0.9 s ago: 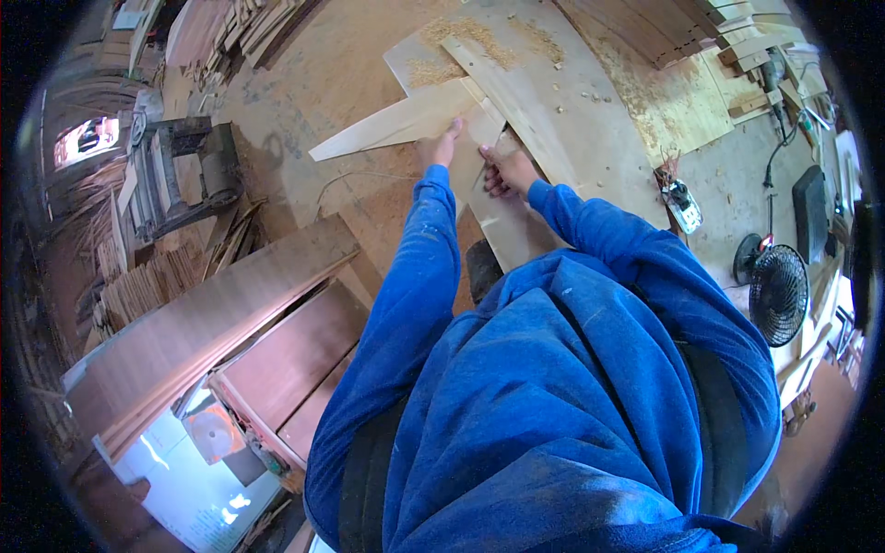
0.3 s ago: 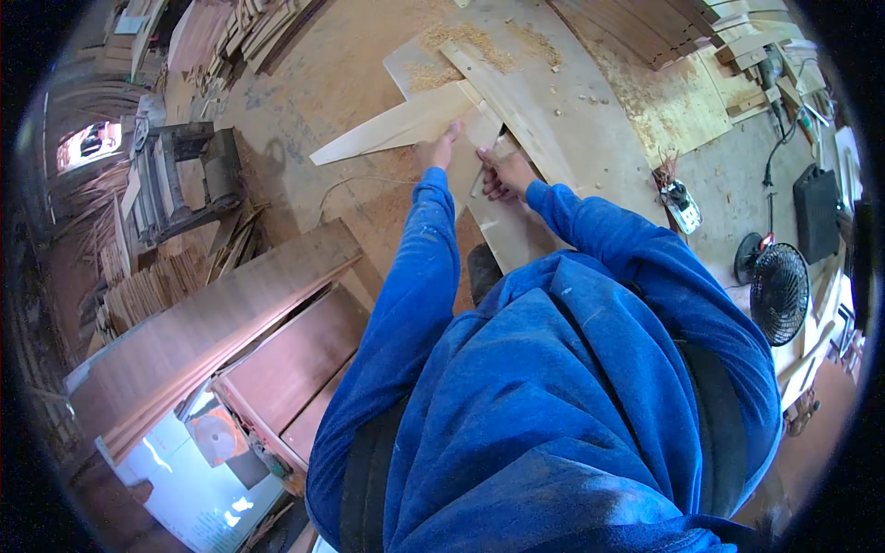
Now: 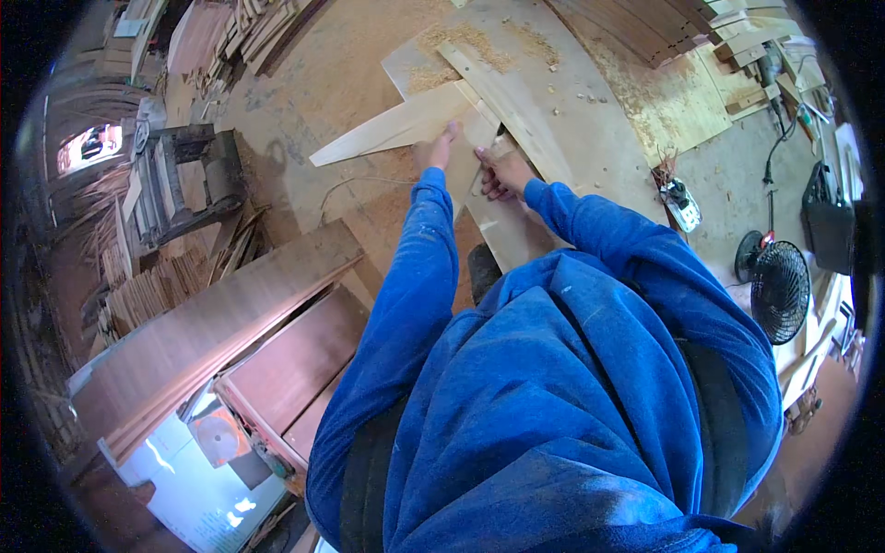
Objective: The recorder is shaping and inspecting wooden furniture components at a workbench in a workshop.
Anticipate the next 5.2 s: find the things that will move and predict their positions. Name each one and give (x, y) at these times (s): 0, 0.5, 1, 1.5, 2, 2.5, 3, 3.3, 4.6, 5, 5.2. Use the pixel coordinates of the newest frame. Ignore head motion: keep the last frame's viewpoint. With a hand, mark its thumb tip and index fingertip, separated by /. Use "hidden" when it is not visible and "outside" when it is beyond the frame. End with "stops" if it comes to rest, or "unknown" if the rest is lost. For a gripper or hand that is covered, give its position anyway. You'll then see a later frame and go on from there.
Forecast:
L-shaped light wooden furniture piece: (438, 112) (446, 112) (433, 112) (440, 111) (433, 111) (440, 109) (436, 110) (434, 109) (425, 117) (428, 134) (442, 147)
left hand: (450, 123)/(440, 125) (453, 122)/(440, 126) (440, 121)/(439, 123) (443, 120)/(448, 125) (441, 119)/(445, 123) (444, 116)/(449, 119) (443, 121)/(439, 126) (444, 122)/(438, 126) (433, 126)/(432, 128) (436, 144)/(433, 141) (451, 160)/(443, 160)
right hand: (476, 149)/(487, 179) (477, 148)/(488, 179) (469, 148)/(484, 182) (471, 150)/(484, 181) (471, 147)/(484, 180) (473, 145)/(486, 180) (472, 142)/(482, 179) (471, 144)/(482, 180) (463, 151)/(479, 182) (465, 172)/(482, 193) (477, 187)/(492, 201)

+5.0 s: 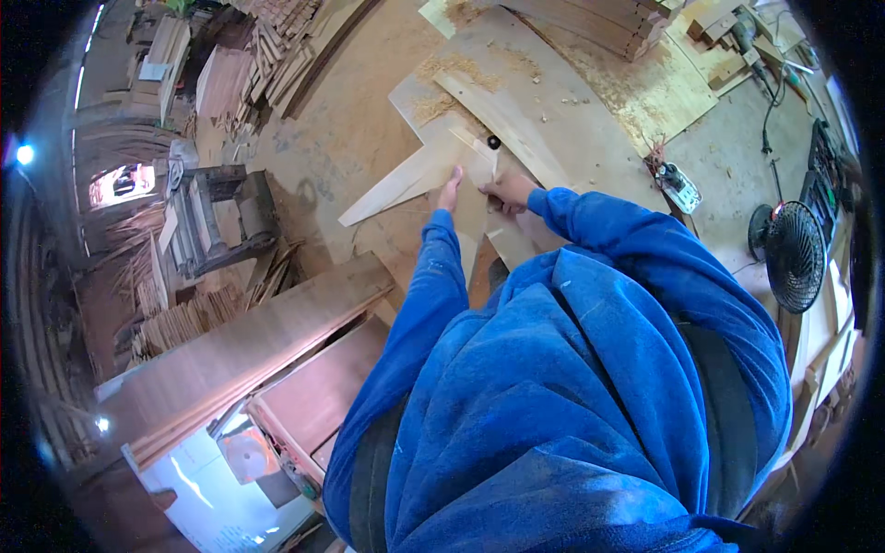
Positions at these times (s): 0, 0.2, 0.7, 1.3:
L-shaped light wooden furniture piece: (444, 156) (457, 167) (473, 224) (469, 229)
left hand: (454, 166)/(452, 165) (466, 178)/(461, 181) (458, 220)/(474, 228) (449, 233)/(474, 236)
right hand: (477, 186)/(495, 205) (490, 200)/(505, 213) (511, 246)/(517, 243) (524, 244)/(517, 238)

